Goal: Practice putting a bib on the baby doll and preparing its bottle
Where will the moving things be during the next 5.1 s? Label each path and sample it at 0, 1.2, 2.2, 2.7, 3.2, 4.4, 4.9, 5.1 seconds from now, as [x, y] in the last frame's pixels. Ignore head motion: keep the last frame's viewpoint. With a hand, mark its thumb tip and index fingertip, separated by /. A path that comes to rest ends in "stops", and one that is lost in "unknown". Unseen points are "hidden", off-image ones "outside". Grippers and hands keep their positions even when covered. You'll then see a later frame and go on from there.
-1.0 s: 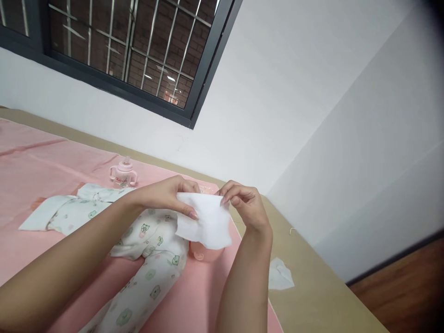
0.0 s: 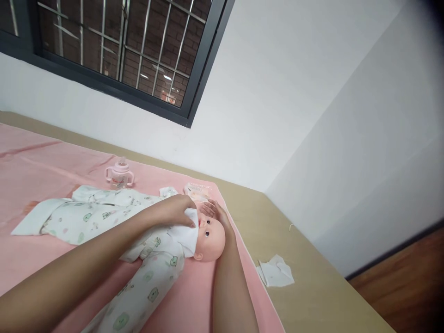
white wipe: [188, 234] [188, 227] [192, 225] [192, 227] [188, 235] [190, 223] [193, 229] [194, 229]
left hand: [195, 225]/[184, 219] [189, 214]/[187, 217] [185, 217]/[196, 219] [189, 216]/[195, 217] [192, 224]/[188, 225] [188, 215]/[193, 215] [192, 220]/[195, 221] [199, 222]/[195, 222]

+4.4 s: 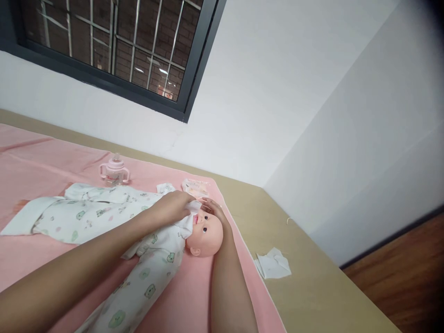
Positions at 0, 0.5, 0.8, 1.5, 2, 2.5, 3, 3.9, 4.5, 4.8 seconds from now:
white wipe: [188, 218] [190, 224] [191, 224] [188, 217] [186, 224] [185, 219] [189, 214] [192, 225] [189, 197] [188, 183]
left hand: [186, 211]/[190, 210] [189, 216]/[192, 217] [197, 218]/[192, 218] [194, 209]/[188, 210] [188, 218]/[185, 216] [188, 213]/[188, 213] [190, 207]/[188, 212] [196, 215]/[194, 215] [196, 191]/[198, 191] [189, 183]/[191, 184]

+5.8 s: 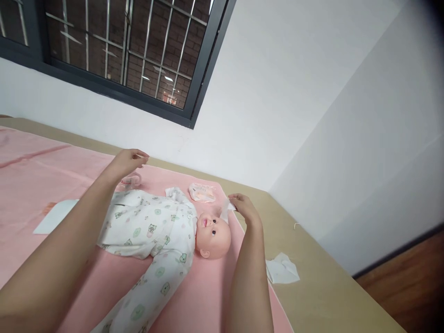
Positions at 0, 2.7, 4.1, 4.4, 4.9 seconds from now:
white wipe: [226, 209] [203, 190] hidden hidden hidden
baby bottle with pink handles: [131, 179] [126, 174] [181, 191] [181, 190] [178, 187]
clear bottle cap: hidden [229, 212] [202, 183] [204, 183] [200, 185]
left hand: [148, 161]/[148, 159] [134, 182]/[129, 169] [181, 201]/[195, 178] [180, 200]/[195, 178] [172, 198]/[188, 179]
right hand: [232, 202]/[229, 199] [225, 208]/[231, 203] [204, 179]/[202, 165] [202, 180]/[201, 165] [196, 185]/[196, 166]

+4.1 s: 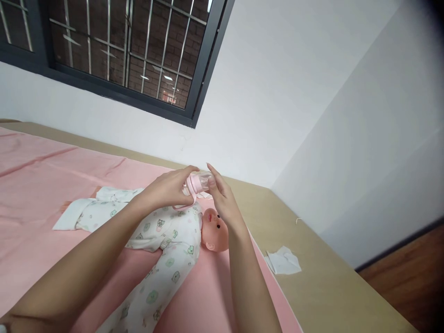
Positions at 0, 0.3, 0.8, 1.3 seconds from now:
left hand: [188, 197]/[200, 175] [187, 196]/[201, 176] [179, 195]/[194, 176] [174, 194]/[191, 180]
right hand: [209, 176]/[206, 163] [208, 177]/[206, 164] [202, 181]/[201, 164] [200, 184]/[199, 166]

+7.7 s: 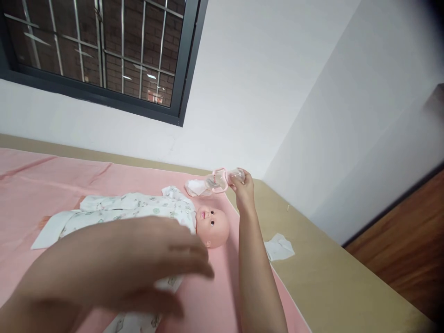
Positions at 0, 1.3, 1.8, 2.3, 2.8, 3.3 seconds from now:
baby bottle with pink handles: [219, 180] [183, 182] [150, 169] [137, 176] [133, 180] [133, 182]
clear bottle cap: [237, 176] [201, 174] [232, 188] [223, 206] stops
left hand: [192, 277]/[214, 253] [179, 189]/[189, 174] [151, 174]/[153, 162] [136, 181]/[139, 167] [135, 188]/[133, 176] [123, 186]/[116, 160]
right hand: [231, 174]/[238, 170] [200, 171]/[203, 166] [228, 187]/[235, 180] [225, 199]/[233, 196] [226, 198]/[233, 197] [229, 197]/[233, 197]

